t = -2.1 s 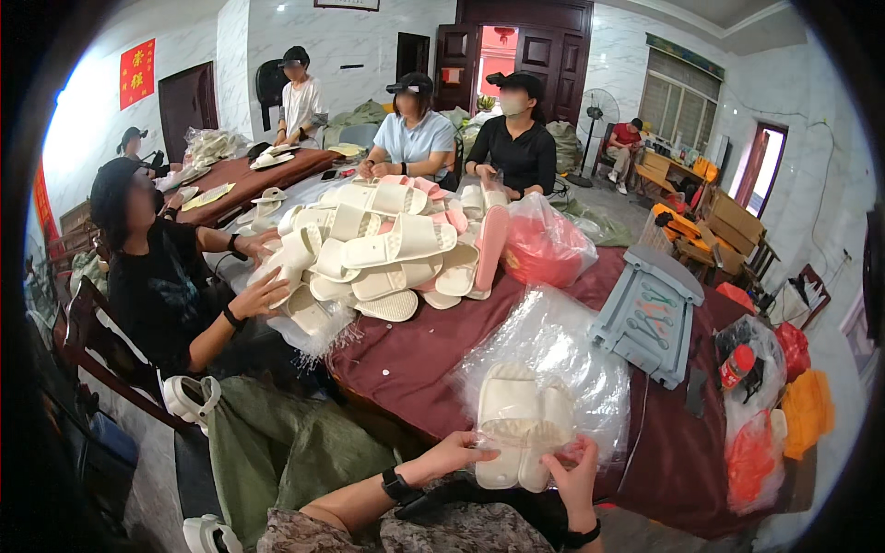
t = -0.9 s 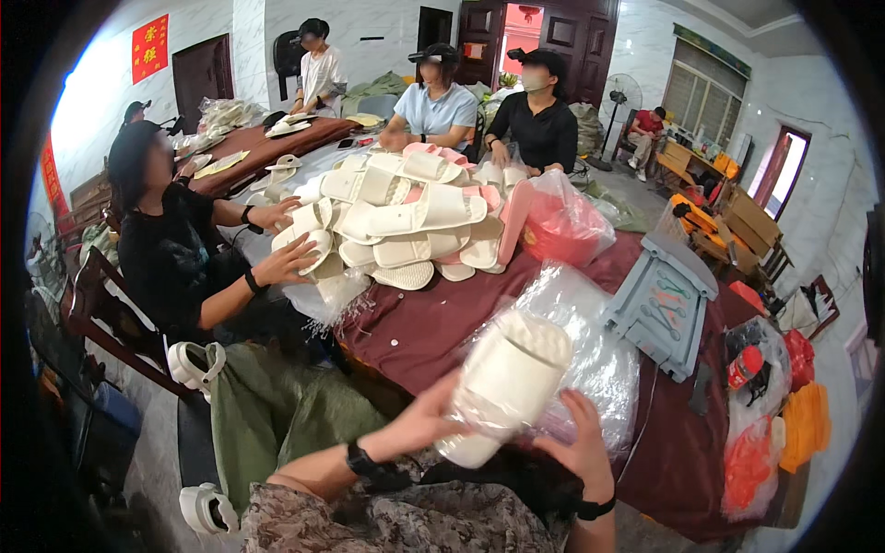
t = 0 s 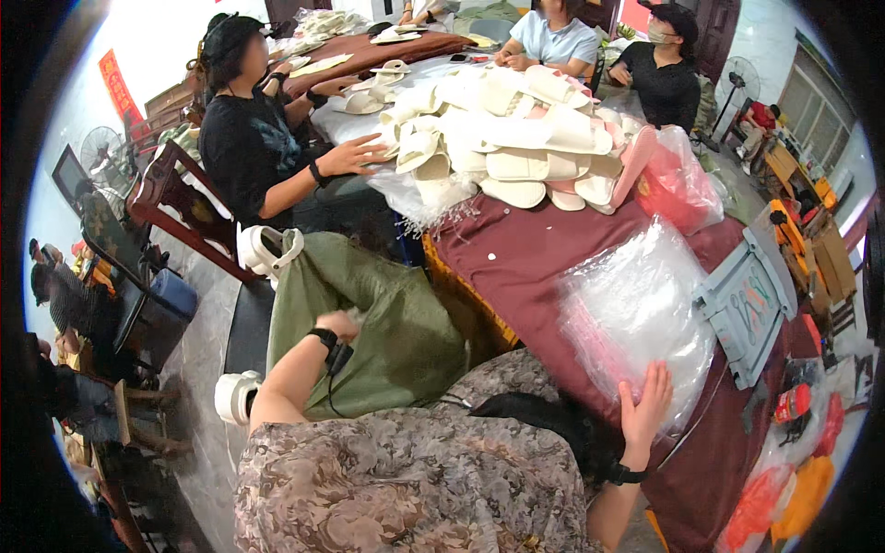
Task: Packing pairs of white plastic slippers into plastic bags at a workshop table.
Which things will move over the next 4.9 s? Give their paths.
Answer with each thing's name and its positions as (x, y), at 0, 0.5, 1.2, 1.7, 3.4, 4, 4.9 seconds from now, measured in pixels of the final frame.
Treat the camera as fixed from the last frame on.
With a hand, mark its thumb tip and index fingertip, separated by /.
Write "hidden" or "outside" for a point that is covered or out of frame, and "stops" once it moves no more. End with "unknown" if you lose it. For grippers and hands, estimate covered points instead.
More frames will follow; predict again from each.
bagged pair of white slippers: (370, 259) (375, 303) (389, 310) stops
white slipper: hidden hidden (531, 125) (557, 124) (596, 329) (609, 319) (618, 322)
white slipper: hidden hidden hidden hidden (643, 337) (647, 347) (658, 323)
left hand: (349, 332)/(344, 320) (378, 335)/(371, 319) (477, 208)/(470, 185) (560, 150)/(537, 136) (580, 401)/(618, 351) (569, 395)/(610, 366) (578, 387)/(603, 370)
right hand: (622, 384)/(653, 359) (620, 383)/(652, 361) (615, 380)/(647, 360) (614, 383)/(645, 364) (618, 388)/(654, 363) (656, 408)/(666, 392) (634, 328)/(643, 320)

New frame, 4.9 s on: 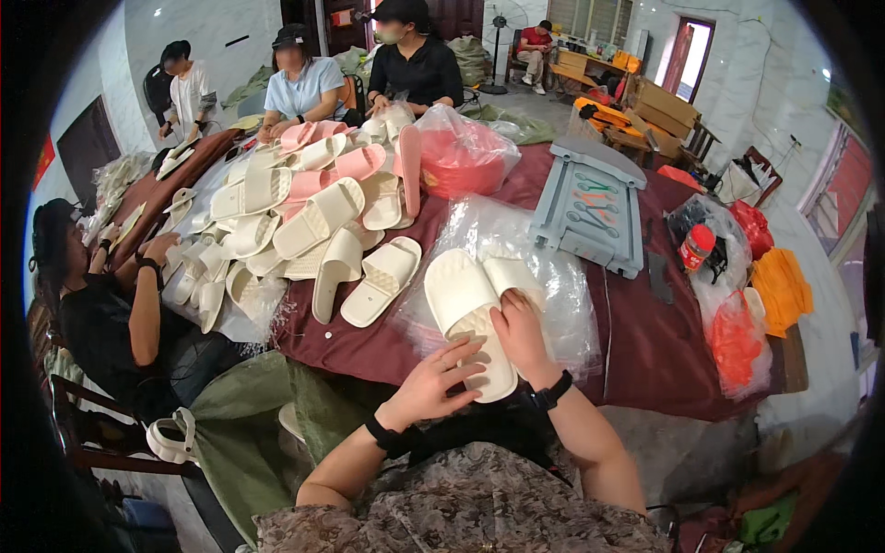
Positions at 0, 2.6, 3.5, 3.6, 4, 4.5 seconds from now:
white slipper: (467, 321) (513, 388) (534, 388) (521, 390) (513, 397) (486, 407)
white slipper: (514, 290) (556, 350) (577, 354) (566, 353) (553, 355) (530, 363)
clear plastic bag: (519, 276) (511, 272) (494, 280) (493, 275) (491, 276) (502, 282)
left hand: (474, 393)/(484, 367) (483, 294)/(487, 286) (490, 328)/(492, 315) (492, 325)/(494, 307) (502, 317)/(507, 300) (484, 315)/(490, 291)
right hand: (494, 311)/(499, 297) (541, 378)/(548, 375) (562, 384)/(570, 386) (554, 387)/(563, 388) (544, 400)/(554, 401) (530, 409)/(540, 404)

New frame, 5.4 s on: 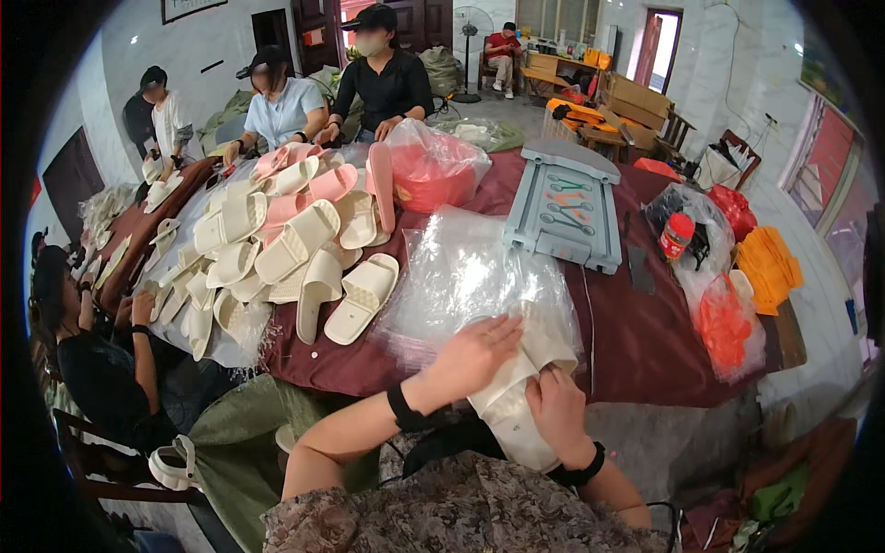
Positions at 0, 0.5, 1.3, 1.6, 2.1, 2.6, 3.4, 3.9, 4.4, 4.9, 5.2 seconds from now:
white slipper: (509, 408) (472, 335) (436, 315) (440, 318) (436, 328) (431, 343) (428, 354) (438, 359) (463, 346) (439, 348) (335, 323)
white slipper: (549, 353) (526, 308) (495, 310) (495, 310) (495, 329) (491, 343) (485, 348) (495, 353) (545, 331) (526, 318) (431, 290)
clear plastic bag: (491, 297) (487, 311) (480, 329) (486, 339) (477, 345) (462, 336) (457, 348) (464, 354) (498, 346) (486, 338) (388, 315)
left hand: (508, 356)/(516, 331) (524, 389)/(546, 355) (418, 397)/(412, 350) (426, 396)/(452, 362) (408, 410)/(418, 392) (400, 394)/(400, 398) (412, 395)/(416, 386) (435, 407)/(440, 389) (447, 424)/(455, 393) (461, 411)/(452, 375) (364, 388)/(342, 350)
right hand: (530, 382)/(540, 380) (505, 349)/(512, 334) (511, 412)/(504, 398) (578, 351)/(565, 333) (547, 400)/(538, 394) (527, 378)/(535, 381) (489, 395)/(508, 378) (499, 404)/(527, 374) (523, 415)/(530, 387) (497, 400)/(509, 367) (495, 394)/(503, 339)

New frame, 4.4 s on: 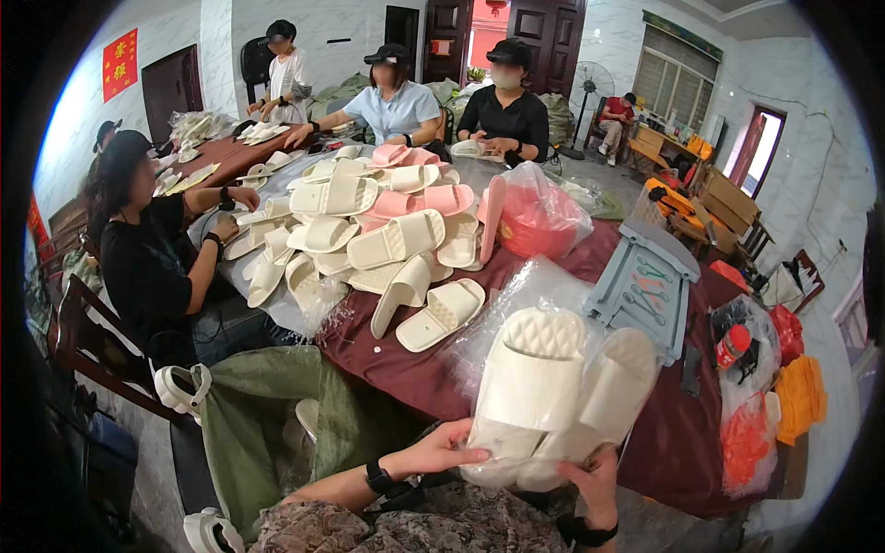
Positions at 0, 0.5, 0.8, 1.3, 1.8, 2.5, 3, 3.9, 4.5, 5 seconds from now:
white slipper: (528, 391) (507, 386) (433, 330) (269, 410) (267, 393) (298, 422) hidden hidden (298, 426) (298, 426)
white slipper: (604, 401) (592, 384) (522, 332) (285, 429) (298, 433) (313, 438) hidden hidden hidden hidden
clear plastic bag: (556, 401) (548, 391) (474, 342) (274, 417) (269, 397) (303, 428) hidden hidden hidden hidden
white slipper: (441, 314) (441, 314) (441, 314) (441, 314) (441, 314) (441, 314) (441, 314) (492, 238) (531, 322) (521, 347)
white slipper: (401, 293) (401, 293) (401, 293) (401, 293) (401, 293) (401, 293) (405, 285) (512, 317) (559, 369) (564, 374)
left hand: (486, 456)/(502, 431) (502, 449)/(504, 414) (425, 400)/(416, 358) (253, 423)/(244, 418) (256, 412)/(247, 405) (302, 437)/(292, 439) (398, 315)/(372, 286) (441, 252)/(455, 243) (510, 331)/(514, 334) (505, 362)/(493, 360)
right hand: (553, 470)/(567, 447) (537, 449)/(558, 424) (538, 443)/(565, 397) (572, 414)/(600, 393) (570, 417)/(598, 396) (567, 417)/(595, 397) (563, 418)/(591, 398) (560, 418)/(590, 399) (560, 417)/(591, 398) (561, 402)/(589, 385)

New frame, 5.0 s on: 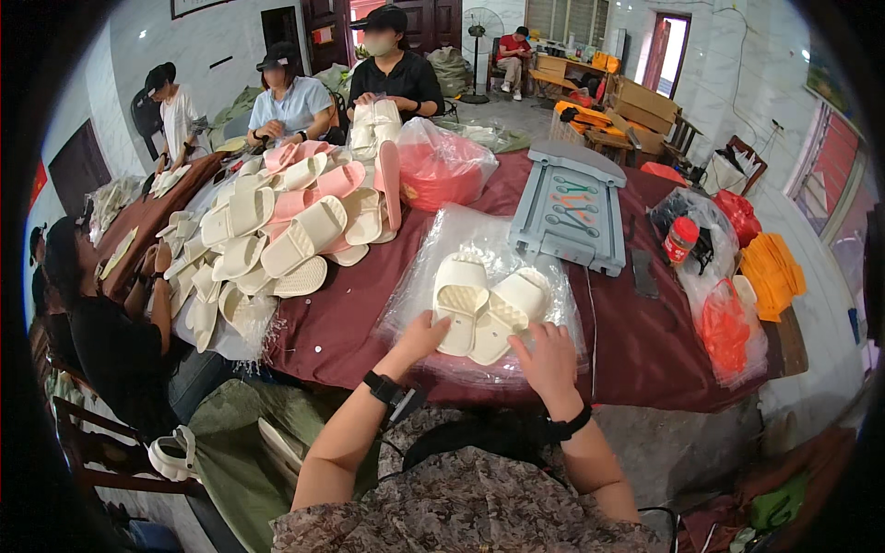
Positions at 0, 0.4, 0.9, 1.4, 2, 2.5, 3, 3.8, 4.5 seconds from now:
white slipper: (459, 300) (458, 298) (459, 290) (467, 292) (469, 299) (469, 302) (538, 302) (550, 369) (524, 386)
white slipper: (509, 314) (509, 302) (511, 292) (513, 277) (508, 274) (507, 275) (528, 286) (575, 312) (564, 338)
left hand: (448, 319)/(437, 321) (451, 320)/(434, 317) (461, 322)/(433, 299) (468, 325)/(441, 305) (472, 336)/(446, 312) (471, 347)/(458, 322) (476, 349)/(487, 316) (474, 411)/(481, 359) (464, 361)/(481, 327)
right hand: (514, 343)/(537, 317) (521, 340)/(527, 314) (483, 304)/(498, 298) (477, 306)/(497, 290) (480, 295)/(492, 282) (488, 294)/(498, 285) (552, 300)/(546, 300) (575, 365)/(571, 347) (556, 383)/(555, 361)

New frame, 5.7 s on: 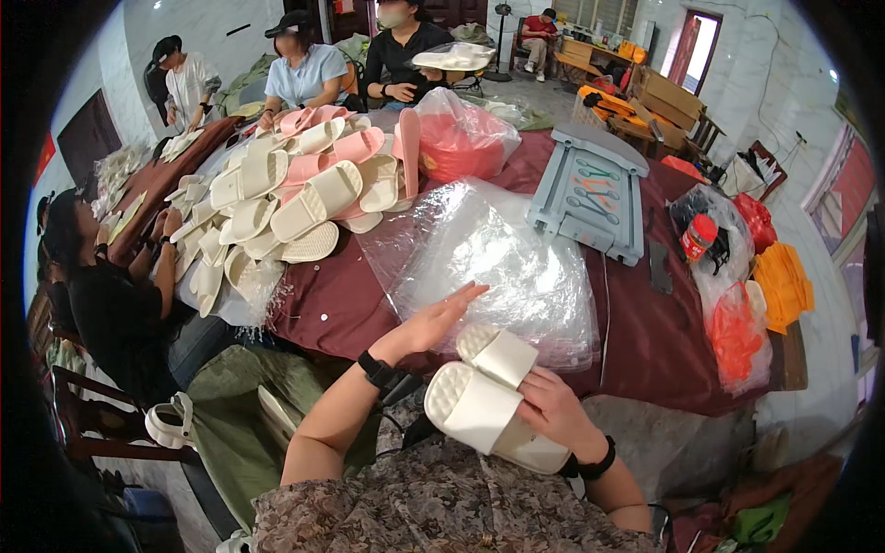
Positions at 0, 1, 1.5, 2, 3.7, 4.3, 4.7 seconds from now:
white slipper: (491, 418) (478, 277) (473, 290) (473, 290) (468, 305) (438, 310) (333, 298)
white slipper: (503, 359) (524, 260) (525, 282) (525, 282) (523, 311) (491, 328) (383, 328)
clear plastic bag: (456, 263) (496, 282) (494, 302) (500, 318) (493, 303) (467, 324) (369, 331)
left hand: (464, 303)/(481, 288) (513, 388)/(556, 368) (446, 345)/(427, 316) (427, 354)/(431, 348) (429, 349)/(420, 336) (444, 354)/(453, 345) (336, 370)/(334, 342)
right hand: (517, 404)/(514, 386) (494, 280)/(508, 268) (496, 415)/(492, 386) (577, 329)/(584, 319) (555, 352)/(572, 353) (489, 403)/(500, 393) (522, 331)/(535, 303)

